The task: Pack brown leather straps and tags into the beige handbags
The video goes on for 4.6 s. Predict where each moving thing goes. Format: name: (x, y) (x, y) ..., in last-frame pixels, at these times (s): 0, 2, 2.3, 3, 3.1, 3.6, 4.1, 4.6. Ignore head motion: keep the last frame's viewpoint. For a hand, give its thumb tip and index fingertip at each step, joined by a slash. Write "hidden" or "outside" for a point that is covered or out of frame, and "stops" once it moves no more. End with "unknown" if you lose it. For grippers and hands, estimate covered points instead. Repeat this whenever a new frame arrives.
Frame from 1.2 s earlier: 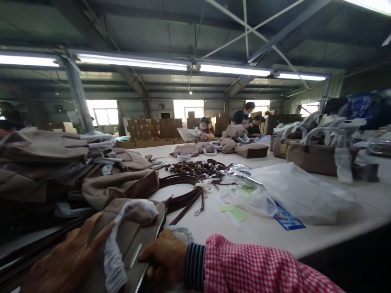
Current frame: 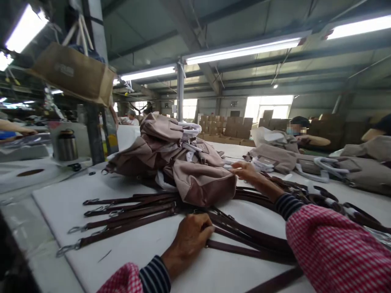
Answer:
beige ribbed handbag: (203, 182) outside outside outside outside outside outside outside
left hand: (211, 230)/(212, 235) (196, 241)/(184, 218) (215, 280)/(206, 236) outside/(233, 292) outside/(236, 292) outside (202, 258)/(222, 255) (181, 225)/(178, 227)

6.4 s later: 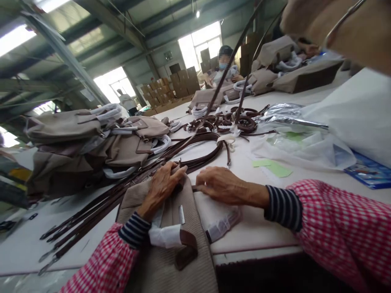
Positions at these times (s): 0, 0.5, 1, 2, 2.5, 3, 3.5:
beige ribbed handbag: (168, 240) (169, 237) (169, 234) (161, 248) (167, 245) (182, 238) (174, 248)
left hand: (184, 167)/(180, 169) (178, 167)/(176, 161) (178, 167)/(180, 168) (190, 220)/(203, 221) (188, 196)/(189, 212) (195, 206)/(198, 216) (186, 203)/(185, 207)
right hand: (201, 185)/(200, 188) (187, 175)/(182, 176) (188, 172)/(186, 175) (208, 220)/(215, 227) (207, 209)/(198, 217) (226, 201)/(229, 209) (218, 194)/(216, 198)

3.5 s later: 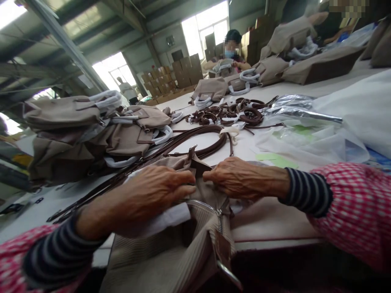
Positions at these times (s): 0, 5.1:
beige ribbed handbag: (174, 236) (176, 208)
right hand: (220, 186)/(217, 190) (200, 196)/(197, 192)

